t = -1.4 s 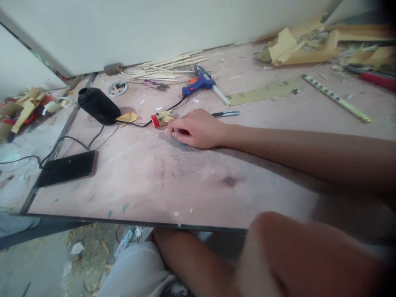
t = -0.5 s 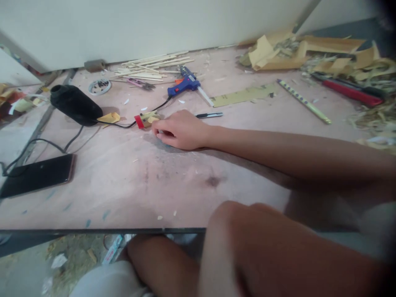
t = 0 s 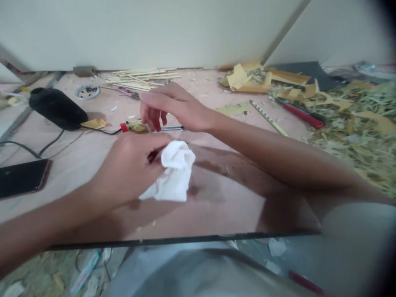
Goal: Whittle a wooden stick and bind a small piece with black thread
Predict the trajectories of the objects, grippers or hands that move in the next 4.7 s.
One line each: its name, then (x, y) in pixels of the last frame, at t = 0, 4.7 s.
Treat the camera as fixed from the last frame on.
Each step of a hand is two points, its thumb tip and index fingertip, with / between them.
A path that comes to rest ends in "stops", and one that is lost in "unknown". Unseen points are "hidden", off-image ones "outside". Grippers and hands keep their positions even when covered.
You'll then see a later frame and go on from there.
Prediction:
white tissue: (173, 172) (184, 114)
left hand: (168, 156)/(166, 166) (153, 106)/(171, 129)
right hand: (142, 99)/(149, 127) (191, 118)/(181, 133)

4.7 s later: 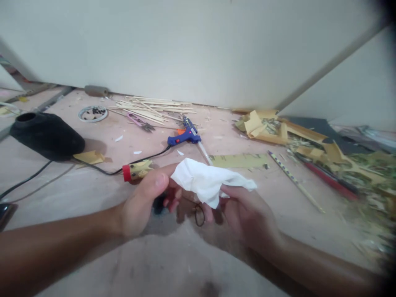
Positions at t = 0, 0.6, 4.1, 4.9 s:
white tissue: (209, 181) (197, 209) hidden hidden
left hand: (173, 174)/(189, 197) (190, 187)/(187, 182) (186, 187)/(192, 182) (182, 178)/(189, 176)
right hand: (214, 183)/(199, 198) (206, 195)/(205, 195) unknown

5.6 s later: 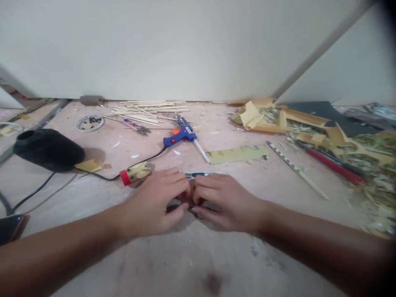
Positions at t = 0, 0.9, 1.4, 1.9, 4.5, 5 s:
small wooden piece: hidden (192, 196) (190, 187) (183, 197) (183, 192) (183, 198)
left hand: (186, 204)/(184, 204) (192, 189)/(187, 206) (187, 185)/(185, 199) (179, 190)/(176, 206) unknown
right hand: (195, 208)/(199, 207) (197, 192)/(195, 195) (195, 196)/(193, 195) (187, 209)/(188, 209) (188, 192)/(189, 198) (187, 196)/(190, 202)

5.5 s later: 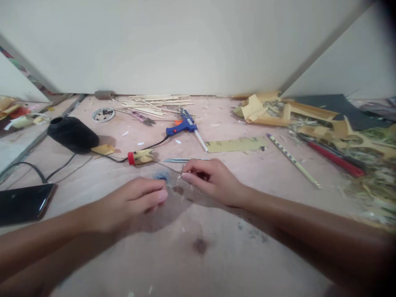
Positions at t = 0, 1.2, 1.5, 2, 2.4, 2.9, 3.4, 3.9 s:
small wooden piece: (179, 176) (180, 183) (176, 179) (181, 170) (179, 173) (177, 164) (176, 159) (177, 162)
left hand: (172, 188)/(165, 203) (178, 178)/(175, 183) (174, 174)/(170, 178) (167, 161)/(159, 177) (175, 167)/(180, 174) (175, 160)/(178, 163) (173, 157)/(175, 161) (174, 159)/(171, 167)
right hand: (183, 175)/(185, 180) (184, 184)/(184, 187) (181, 184)/(183, 190) (184, 169)/(185, 179) (184, 172)/(182, 181) (180, 167)/(180, 175) (180, 159)/(177, 167) (180, 161)/(182, 171)

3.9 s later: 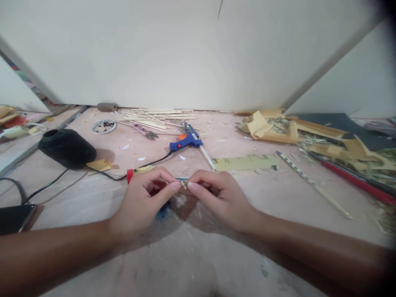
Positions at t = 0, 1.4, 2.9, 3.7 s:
small wooden piece: (184, 185) (179, 178) (180, 176) (184, 179)
left hand: (181, 182)/(177, 190) (181, 170)/(178, 177) (180, 173)/(176, 181) (183, 178)/(181, 183)
right hand: (188, 183)/(190, 196) (183, 175)/(181, 186) (183, 177)/(183, 181) (183, 176)/(184, 186)

